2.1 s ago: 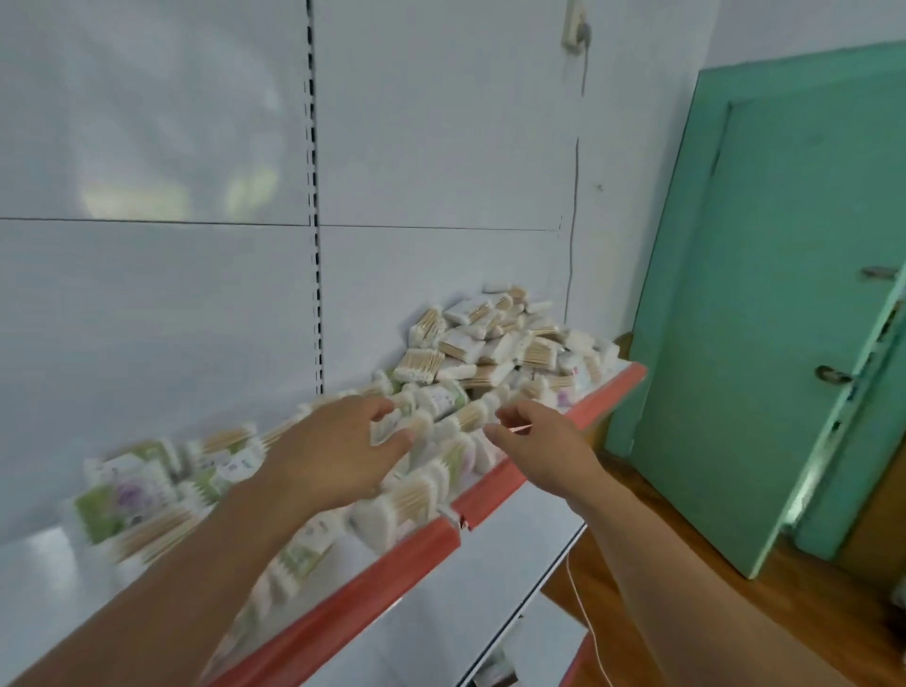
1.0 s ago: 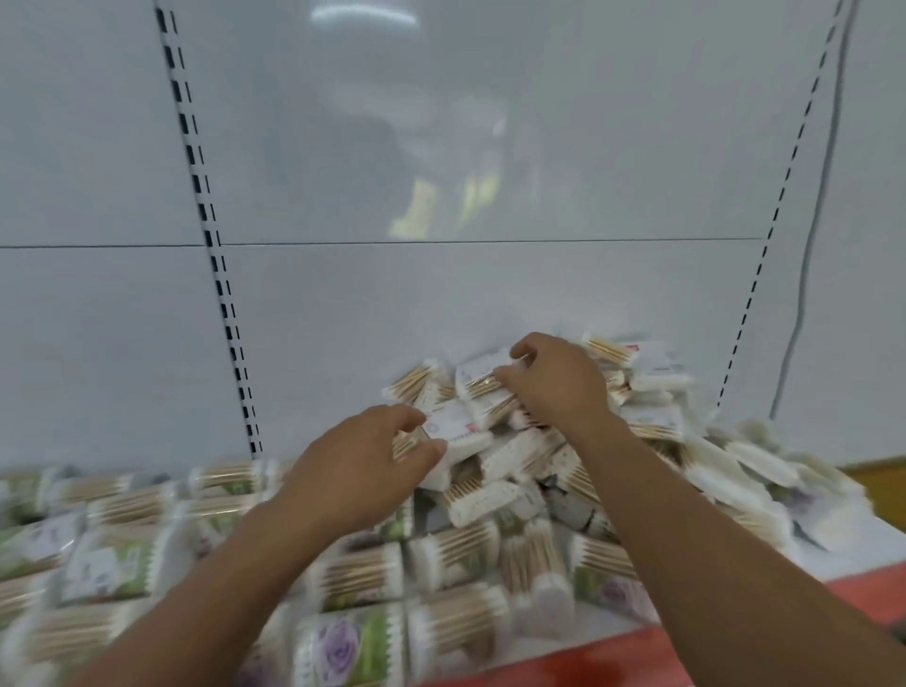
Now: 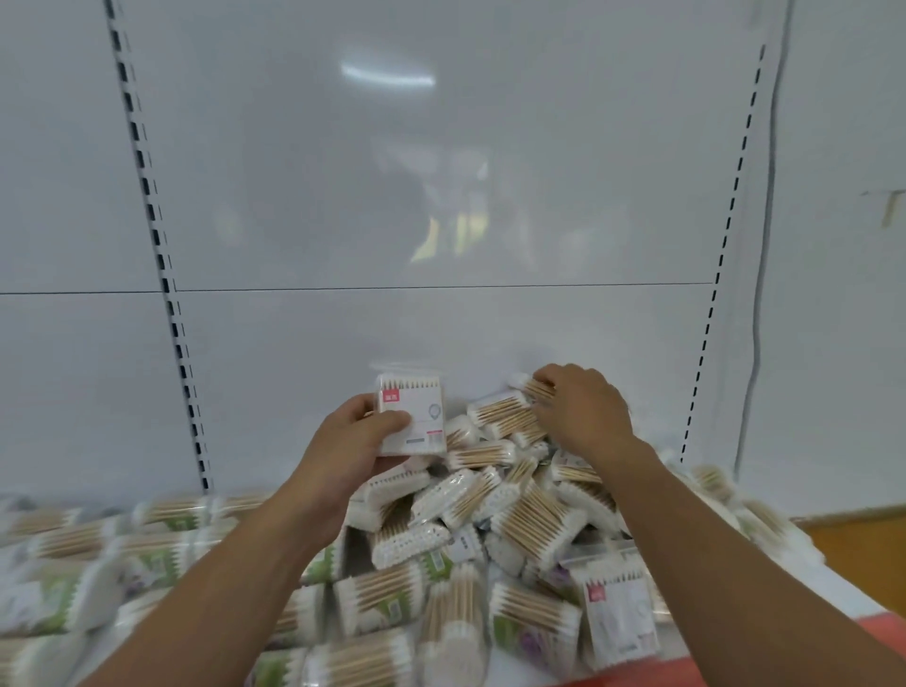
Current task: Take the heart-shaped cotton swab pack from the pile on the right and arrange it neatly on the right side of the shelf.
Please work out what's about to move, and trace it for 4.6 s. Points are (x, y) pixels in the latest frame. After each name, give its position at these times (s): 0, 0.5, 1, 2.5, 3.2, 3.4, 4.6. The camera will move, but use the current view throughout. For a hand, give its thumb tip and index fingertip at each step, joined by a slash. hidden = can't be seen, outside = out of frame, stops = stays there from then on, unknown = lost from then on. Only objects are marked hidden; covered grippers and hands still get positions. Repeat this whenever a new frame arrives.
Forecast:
flat cotton swab pack with pink logo: (411, 414) (416, 412) (338, 386) hidden hidden outside outside
flat cotton swab pack with pink logo: (534, 387) (454, 386) (379, 400) hidden outside outside outside
flat cotton swab pack with pink logo: (498, 409) (472, 423) (441, 439) hidden outside outside outside
left hand: (401, 418)/(412, 407) (409, 385)/(428, 389) (381, 410)/(372, 399) unknown
right hand: (543, 397)/(536, 371) (490, 400)/(478, 371) (448, 441)/(438, 392) unknown

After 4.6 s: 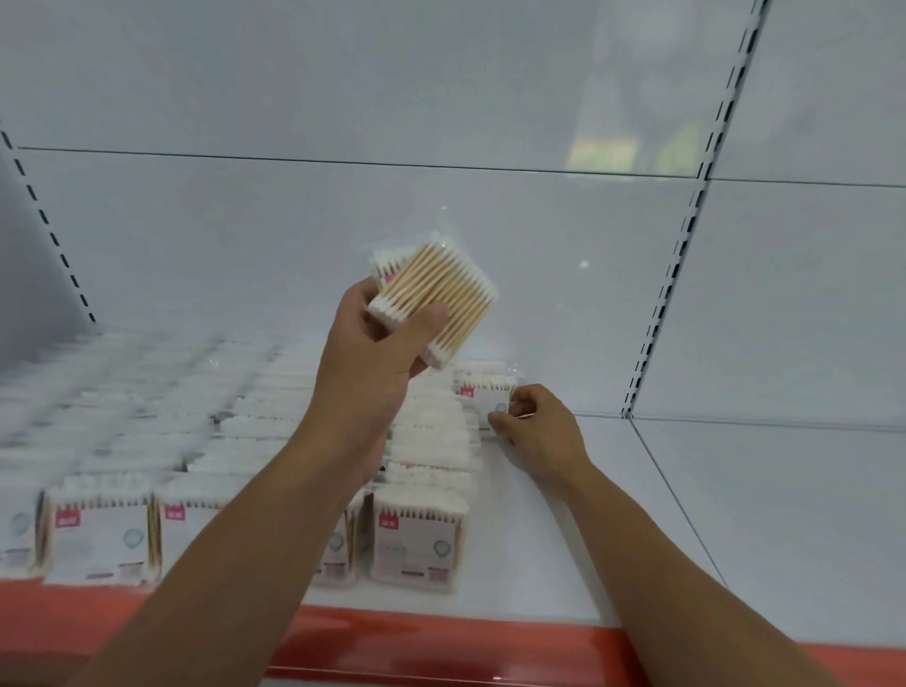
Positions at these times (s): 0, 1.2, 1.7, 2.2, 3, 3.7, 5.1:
flat cotton swab pack with pink logo: (391, 269) (530, 314) (496, 313) (428, 303) (434, 320) (523, 370) (535, 444)
flat cotton swab pack with pink logo: (436, 297) (566, 333) (544, 361) (530, 408) (492, 400) (498, 437) hidden
flat cotton swab pack with pink logo: (484, 397) (507, 432) (507, 432) (507, 432) hidden hidden hidden
left hand: (438, 307)/(412, 276) (585, 330)/(532, 301) (523, 350)/(504, 314) (437, 314)/(435, 293) (436, 326)/(442, 309) (525, 363)/(521, 349) (756, 456)/(685, 395)
right hand: (492, 412)/(504, 405) (554, 358)/(588, 346) (581, 357)/(593, 321) (539, 413)/(561, 417) (496, 415)/(512, 408) (544, 375)/(556, 358) (756, 435)/(756, 430)

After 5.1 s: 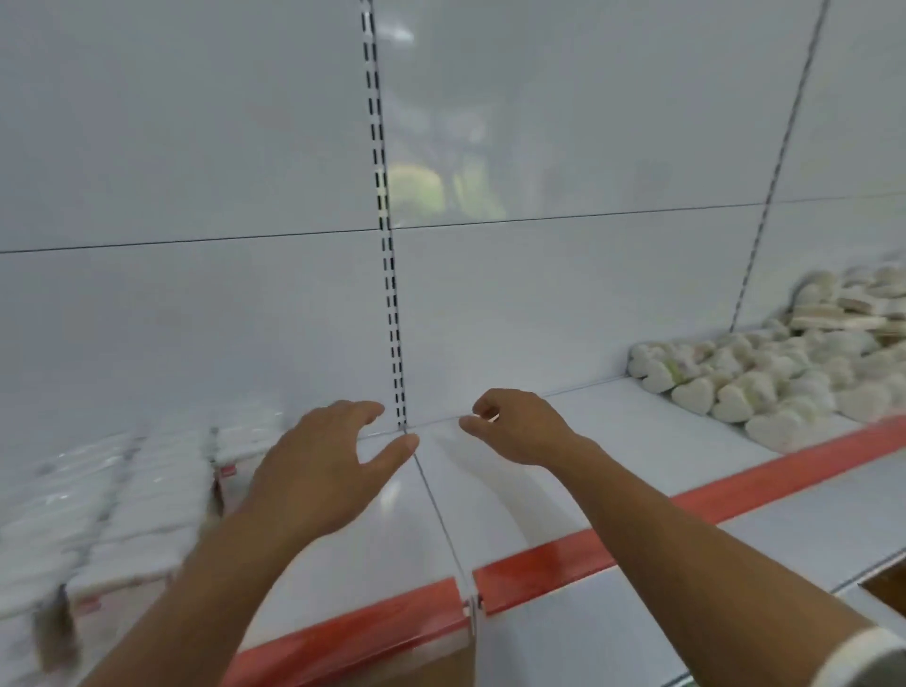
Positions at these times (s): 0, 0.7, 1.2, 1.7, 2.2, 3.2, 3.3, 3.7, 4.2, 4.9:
flat cotton swab pack with pink logo: hidden hidden (899, 288) (877, 293) outside (903, 285) outside outside outside (891, 261)
flat cotton swab pack with pink logo: hidden hidden hidden hidden hidden outside outside outside outside (901, 283)
left hand: (418, 431)/(389, 398) (867, 380)/(805, 367) (888, 314)/(836, 307) (905, 304)/(853, 301) outside outside/(895, 283) outside/(898, 283) outside outside outside/(878, 274)
right hand: (461, 414)/(474, 410) outside (902, 302)/(900, 291) (883, 303)/(878, 299) outside outside outside outside outside outside

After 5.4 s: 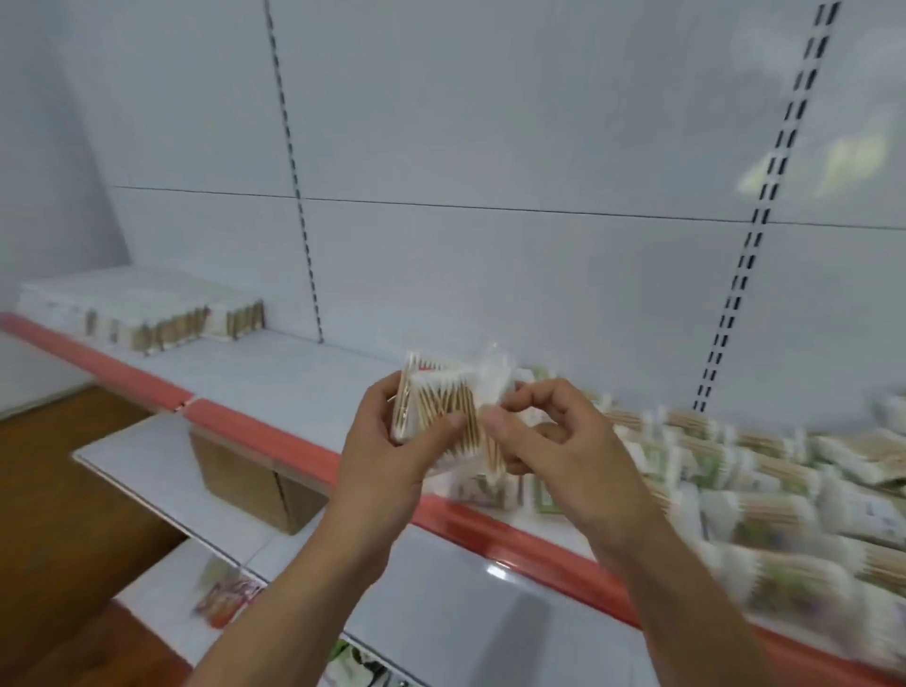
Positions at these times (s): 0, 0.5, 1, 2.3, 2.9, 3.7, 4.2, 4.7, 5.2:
flat cotton swab pack with pink logo: (416, 374) outside (0, 317) (13, 277) outside outside outside (0, 261) (2, 269)
flat cotton swab pack with pink logo: (442, 415) (53, 437) (42, 358) (73, 322) (54, 322) (110, 311) (162, 324) (163, 323) hidden
flat cotton swab pack with pink logo: (493, 411) (124, 434) (135, 349) (179, 319) (113, 304) (113, 304) hidden hidden hidden
left hand: (460, 418)/(430, 376) (74, 439)/(63, 400) (40, 355)/(50, 339) (72, 329)/(110, 315) (64, 318)/(102, 310) (89, 291)/(96, 279) (86, 286)/(94, 275) (94, 289)/(106, 279) (106, 297)/(112, 285)
right hand: (486, 412)/(503, 405) (125, 435)/(142, 420) (146, 347)/(152, 342) (173, 322)/(200, 318) (68, 326)/(83, 323) (124, 320)/(146, 309) (179, 328)/(184, 327) (167, 312)/(190, 301) (110, 299)/(122, 295)

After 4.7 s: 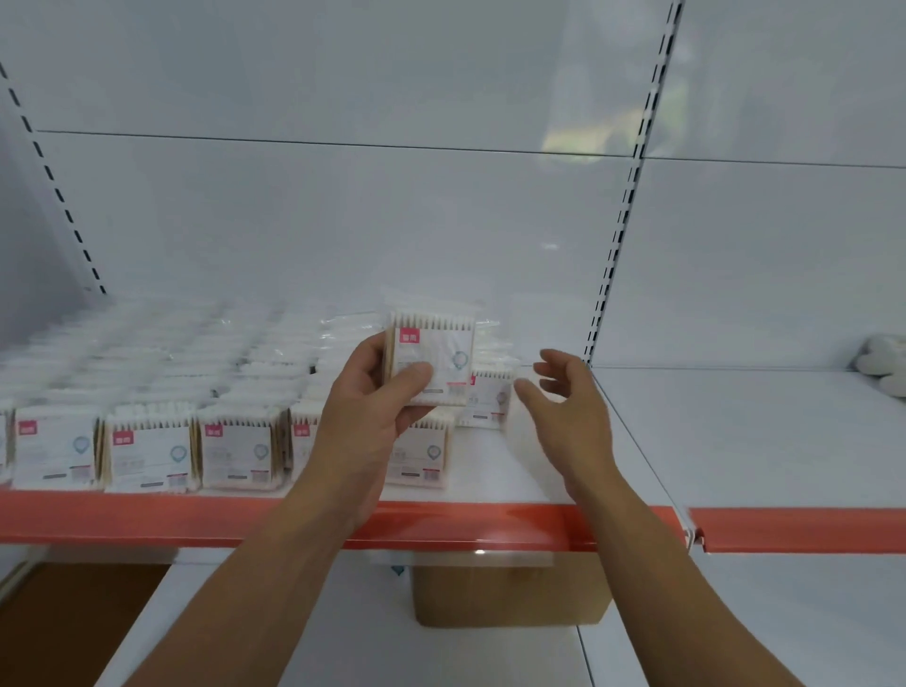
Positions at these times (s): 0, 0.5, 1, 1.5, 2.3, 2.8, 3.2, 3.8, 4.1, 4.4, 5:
flat cotton swab pack with pink logo: (432, 358) (495, 380) (497, 415) (493, 410) (474, 408) stops
left hand: (424, 367)/(427, 340) (486, 379)/(494, 352) (473, 409)/(442, 360) (471, 413)/(442, 362) (724, 454)/(676, 405) outside outside outside outside outside outside
right hand: (515, 376)/(537, 348) (512, 380)/(520, 366) (509, 405)/(522, 397) (502, 402)/(515, 395) (733, 413)/(734, 395) outside outside outside outside outside outside

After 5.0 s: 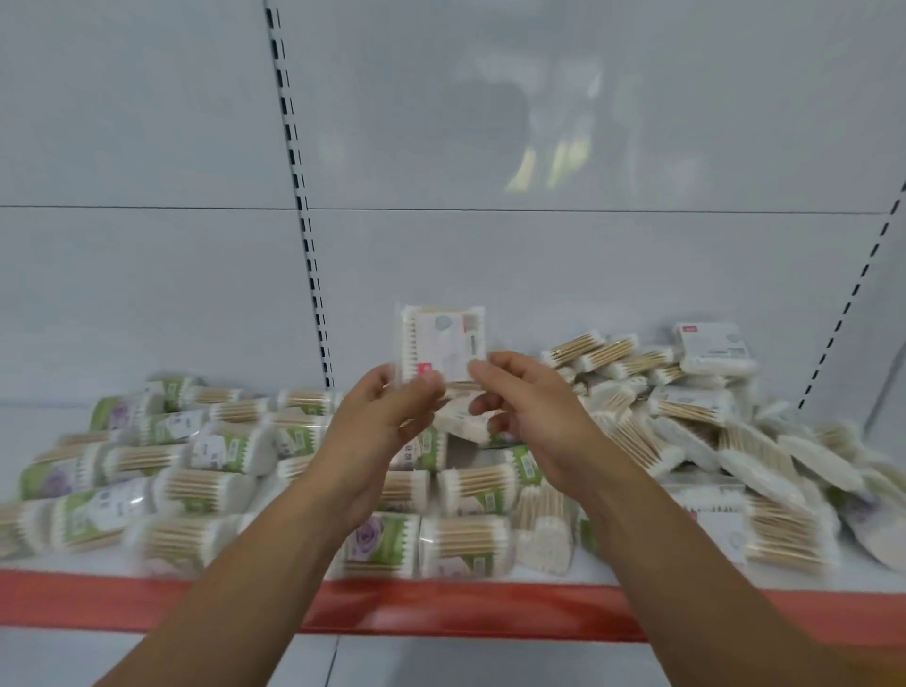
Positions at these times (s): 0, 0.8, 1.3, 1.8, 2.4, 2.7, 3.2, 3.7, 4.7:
flat cotton swab pack with pink logo: (443, 344) (343, 368) (357, 364) (360, 349) (338, 354) (282, 377) outside outside outside
flat cotton swab pack with pink logo: (456, 349) (454, 354) (441, 327) (398, 362) (380, 371) (328, 391) outside outside outside
flat cotton swab pack with pink logo: hidden hidden (461, 376) (461, 376) (468, 372) (437, 346) (29, 434) outside outside
left hand: (441, 376)/(431, 377) (340, 349)/(340, 341) (336, 345)/(352, 344) (404, 354)/(405, 348) (385, 364)/(378, 347) (334, 383)/(324, 364) outside outside outside
right hand: (467, 365)/(464, 372) (461, 343)/(470, 311) (469, 309)/(464, 305) (465, 326)/(457, 312) (472, 363)/(502, 344) (439, 346)/(447, 343) (21, 433)/(63, 418) outside outside

